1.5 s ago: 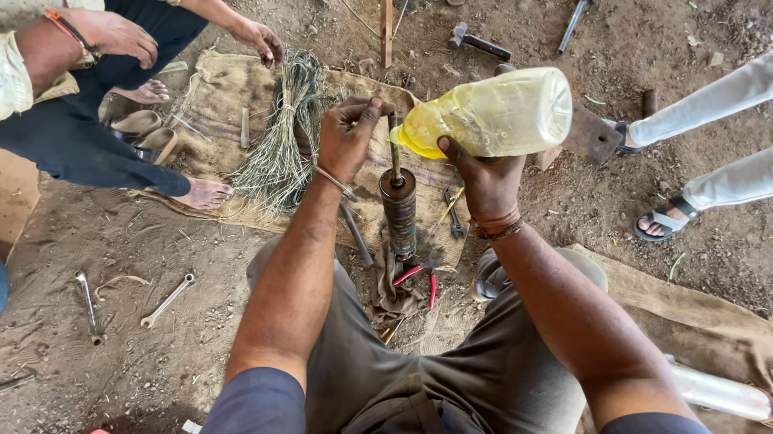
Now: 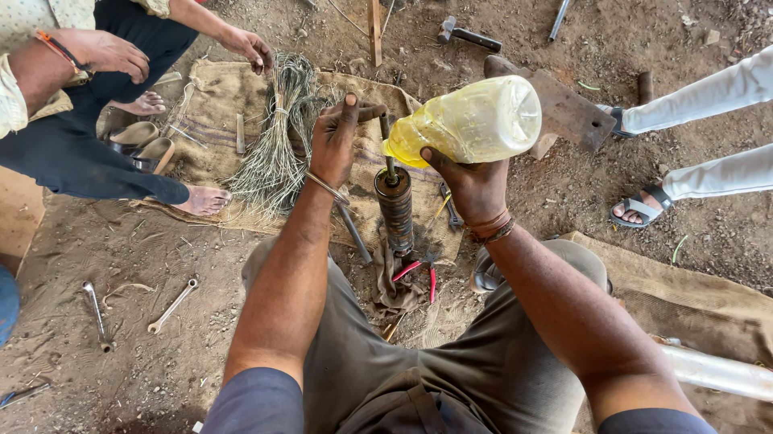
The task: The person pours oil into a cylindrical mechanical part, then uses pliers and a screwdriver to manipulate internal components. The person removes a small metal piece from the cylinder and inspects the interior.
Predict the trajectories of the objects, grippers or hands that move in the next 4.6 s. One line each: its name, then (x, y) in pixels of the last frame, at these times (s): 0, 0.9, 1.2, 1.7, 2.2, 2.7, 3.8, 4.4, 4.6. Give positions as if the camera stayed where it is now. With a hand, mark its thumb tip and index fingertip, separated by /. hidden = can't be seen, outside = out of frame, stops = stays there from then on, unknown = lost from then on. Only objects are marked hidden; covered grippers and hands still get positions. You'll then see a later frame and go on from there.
plastic bottle of yellow oil: (469, 123) (474, 122) (516, 104) (686, 126) (561, 304) (488, 408) hidden hidden hidden
rusty metal cylinder with piston rod: (394, 201) (401, 200) (404, 198) (430, 196) (478, 210) (449, 240) stops
left hand: (349, 100)/(377, 111) (353, 102)/(378, 110) (375, 113)/(380, 110) (432, 141)/(433, 129) (421, 145)/(429, 136) (396, 113)/(414, 128) (408, 97)/(431, 109) (394, 122)/(411, 132) (389, 129)/(400, 137)
right hand: (427, 156)/(444, 128) (432, 154)/(452, 124) (489, 120)/(517, 102) (715, 136)/(677, 113) (502, 398)/(499, 415) (481, 416)/(487, 429) (661, 351)/(609, 339) (589, 313)/(576, 308) (620, 296)/(606, 289)

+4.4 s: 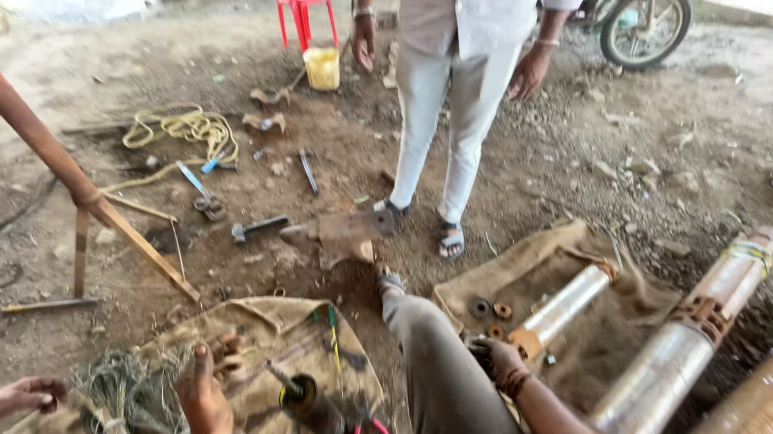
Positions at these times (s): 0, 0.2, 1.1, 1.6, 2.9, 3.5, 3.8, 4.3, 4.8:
left hand: (200, 352)/(226, 342) (209, 354)/(229, 349) (207, 365)/(224, 370) (201, 391)/(229, 397) (209, 370)/(239, 369) (212, 365)/(242, 364) (212, 364)/(244, 364) (207, 365)/(240, 364) (214, 358)/(242, 360)
right hand: (477, 334)/(467, 339) (469, 310)/(460, 313) (410, 420)/(405, 415) outside/(391, 432) (391, 426)/(385, 398) (392, 421)/(386, 396) (391, 420)/(386, 394) (404, 408)/(401, 385) (382, 386)/(376, 360)

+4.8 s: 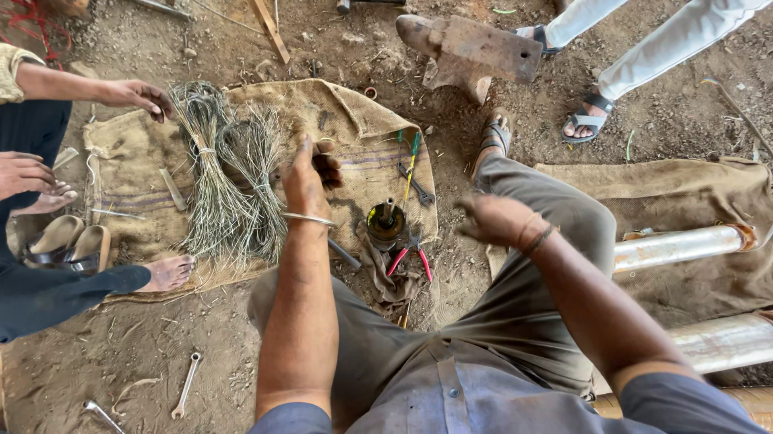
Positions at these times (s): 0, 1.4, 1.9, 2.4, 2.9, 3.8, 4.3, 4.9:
rusty metal cylinder with piston rod: (385, 223) (392, 212) (393, 213) (392, 217) (392, 217) (392, 217) (361, 203) (318, 218)
left hand: (303, 137)/(330, 151) (358, 153)/(377, 164) (352, 151)/(372, 163) (347, 149)/(369, 161) (350, 146)/(374, 159) (349, 160)/(359, 143) (287, 140)/(288, 132) (157, 172)/(165, 175)
right hand: (456, 232)/(455, 205) (388, 238)/(398, 189) (387, 239)/(397, 191) (403, 234)/(419, 192) (406, 268)/(419, 260) (590, 248)/(579, 236) (416, 224)/(407, 229) (401, 265)/(406, 231)

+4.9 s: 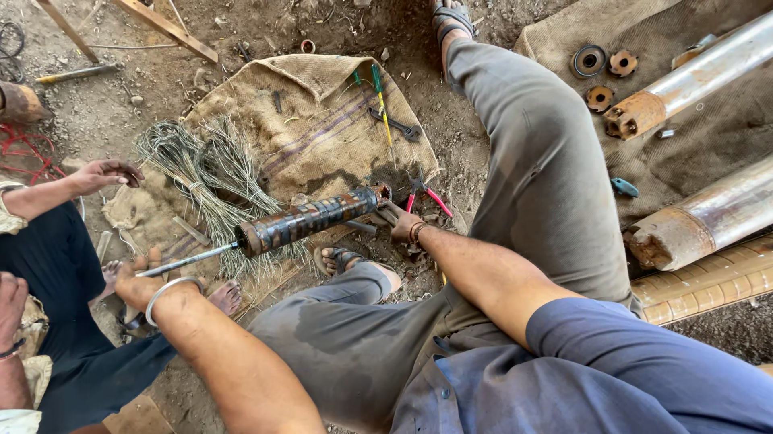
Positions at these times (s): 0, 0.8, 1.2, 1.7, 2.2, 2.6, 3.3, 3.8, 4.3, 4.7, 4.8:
rusty metal cylinder with piston rod: (300, 222) (300, 219) (297, 218) (302, 217) (299, 215) (298, 212) (274, 201) (249, 203) (303, 190) (224, 220) (224, 220)
left hand: (119, 267)/(131, 263) (115, 252)/(132, 248) (112, 250)/(126, 246) (126, 248)/(134, 245) (122, 244)/(131, 241) (112, 236)/(132, 226) (228, 166)/(245, 162) (254, 248)/(284, 238) (216, 173)/(229, 156) (157, 212)/(189, 203) (155, 218)/(186, 212)
right hand: (389, 236)/(383, 198) (395, 242)/(380, 203) (395, 244)/(390, 206) (392, 239)/(386, 204) (393, 243)/(387, 206) (392, 244)/(388, 207) (395, 243)/(400, 229) (404, 236)/(406, 224) (403, 236)/(404, 228) stops

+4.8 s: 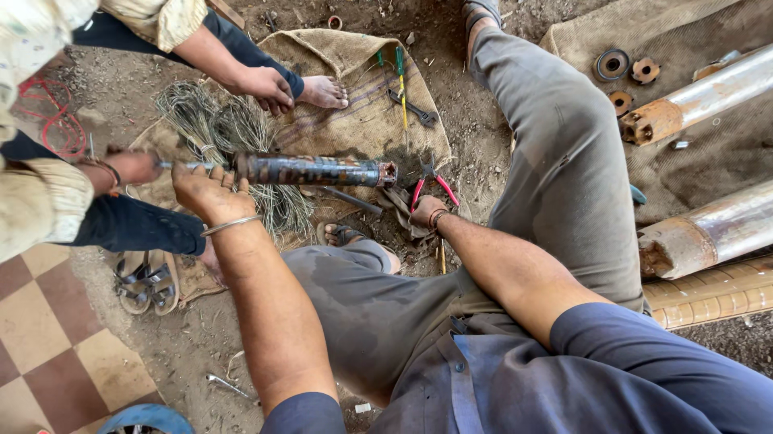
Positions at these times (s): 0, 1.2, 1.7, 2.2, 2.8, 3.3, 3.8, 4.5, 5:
left hand: (175, 167)/(204, 165) (172, 168)/(202, 158) (177, 154)/(202, 153) (193, 135)/(222, 126) (200, 137)/(223, 127) (202, 138)/(223, 128) (199, 133)/(223, 125) (211, 128)/(232, 123) (214, 118)/(235, 117)

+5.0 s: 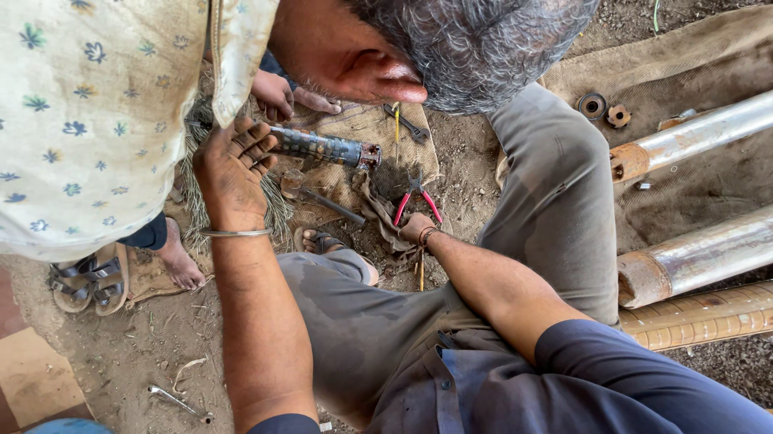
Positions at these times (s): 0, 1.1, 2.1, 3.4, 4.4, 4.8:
rusty metal cylinder with piston rod: (310, 146) (310, 146) (399, 105) (342, 238) (335, 235) (328, 223)
red-handled pliers: (415, 194) (415, 194) (420, 192) (437, 182) (349, 294) (329, 274)
left hand: (222, 122)/(243, 123) (296, 137)/(311, 161) (330, 94)/(351, 91) (336, 181)/(322, 167) (346, 166)/(329, 162) (343, 168)/(330, 159)
right hand: (401, 234)/(402, 232) (408, 234)/(419, 236) (435, 212)/(440, 209) (444, 177)/(443, 179) (385, 273)/(360, 259) (375, 252)/(341, 242)

